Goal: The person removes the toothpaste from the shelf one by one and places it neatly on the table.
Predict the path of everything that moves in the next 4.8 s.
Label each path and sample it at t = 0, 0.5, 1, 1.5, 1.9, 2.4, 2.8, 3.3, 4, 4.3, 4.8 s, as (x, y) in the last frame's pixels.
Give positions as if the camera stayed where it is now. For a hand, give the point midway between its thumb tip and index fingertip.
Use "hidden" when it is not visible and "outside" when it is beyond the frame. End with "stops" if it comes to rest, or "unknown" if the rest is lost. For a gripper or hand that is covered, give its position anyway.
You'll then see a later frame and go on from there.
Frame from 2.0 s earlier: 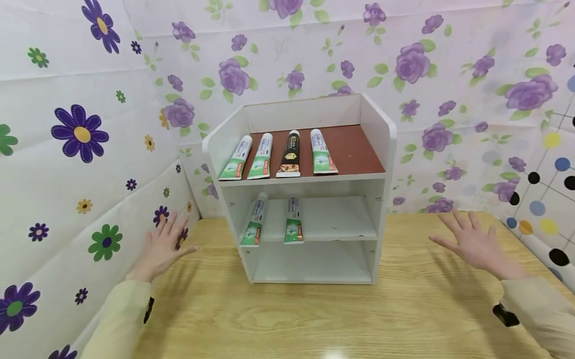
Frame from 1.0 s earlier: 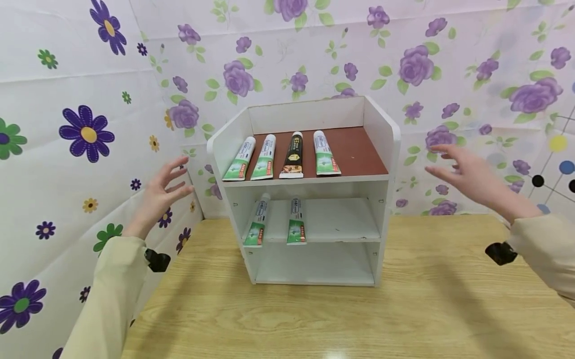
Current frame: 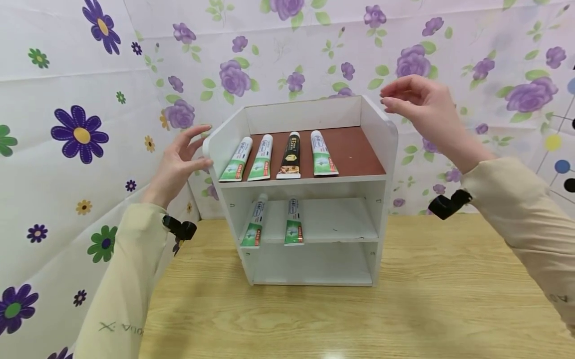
green and white toothpaste tube: (322, 155) (322, 155) (322, 155) (322, 155) (320, 155) (317, 155) (319, 152) (322, 125) (374, 104) (395, 103) (425, 130)
right hand: (378, 101) (342, 112) (320, 142) (319, 152) (314, 153) (310, 155) (313, 150) (316, 123) (370, 104) (393, 102) (423, 129)

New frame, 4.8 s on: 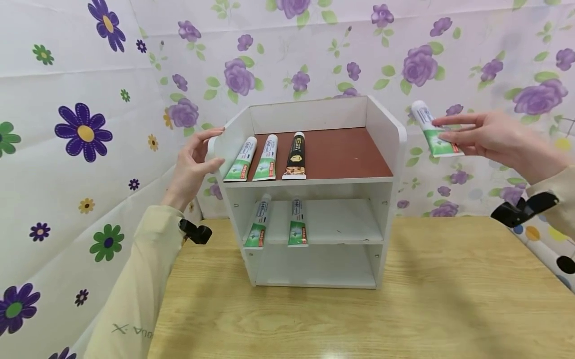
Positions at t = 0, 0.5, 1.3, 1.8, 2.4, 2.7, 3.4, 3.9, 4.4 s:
green and white toothpaste tube: (433, 132) (440, 177) (431, 235) (429, 251) (427, 259) stops
right hand: (431, 130) (435, 177) (425, 233) (423, 249) (420, 259) (418, 260) (414, 262) (414, 263) (419, 259)

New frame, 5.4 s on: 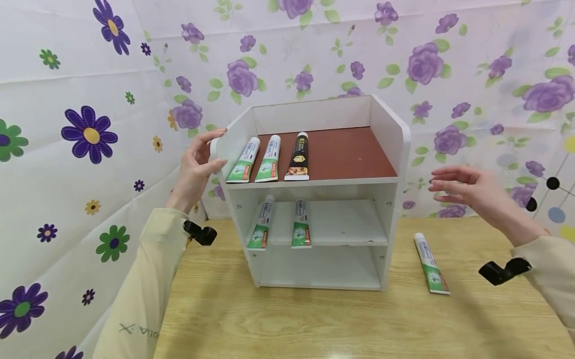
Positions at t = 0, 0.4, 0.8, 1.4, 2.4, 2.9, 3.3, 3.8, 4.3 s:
right hand: (428, 179) (427, 160) (407, 154) (344, 148) (298, 151) (292, 155) (289, 157) (295, 155) (301, 146)

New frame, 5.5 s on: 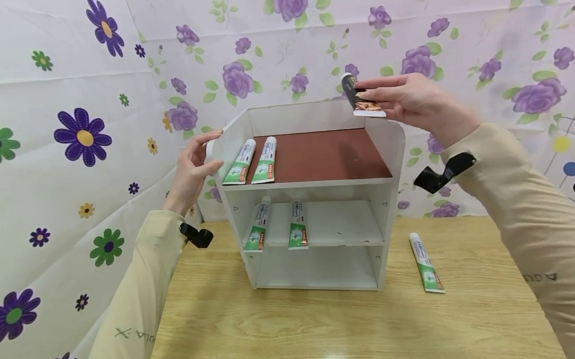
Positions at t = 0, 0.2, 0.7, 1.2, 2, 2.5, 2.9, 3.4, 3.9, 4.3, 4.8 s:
black toothpaste tube: (358, 97) (375, 95) (403, 101) (426, 129) (444, 194) (446, 223) (445, 237) (443, 253) (444, 260) stops
right hand: (357, 94) (372, 92) (402, 100) (426, 129) (440, 191) (441, 221) (440, 235) (436, 251) (436, 258) stops

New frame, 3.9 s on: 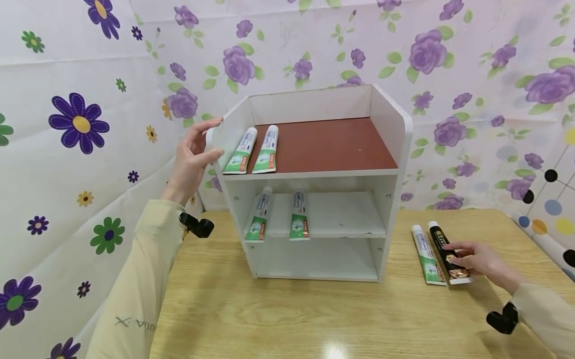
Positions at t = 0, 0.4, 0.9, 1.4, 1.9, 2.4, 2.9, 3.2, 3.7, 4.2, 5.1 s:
right hand: (438, 252) (438, 252) (434, 253) (435, 254) (440, 248) (426, 206) (422, 179) (419, 174) (389, 172) (347, 157) (291, 136)

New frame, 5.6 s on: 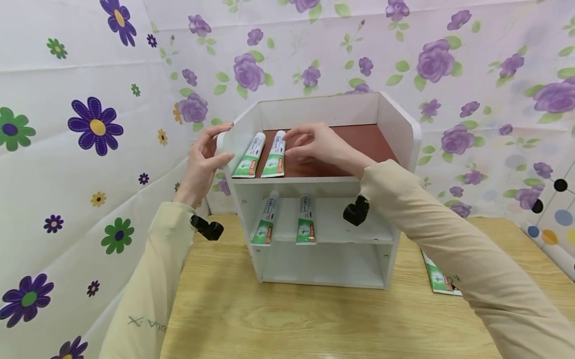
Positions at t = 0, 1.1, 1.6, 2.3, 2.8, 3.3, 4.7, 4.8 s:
green and white toothpaste tube: (276, 155) (275, 155) (281, 156) (297, 139) (319, 119) (366, 92) (446, 140) (449, 149)
right hand: (284, 147) (264, 157) (272, 154) (290, 137) (314, 119) (357, 91) (440, 140) (442, 149)

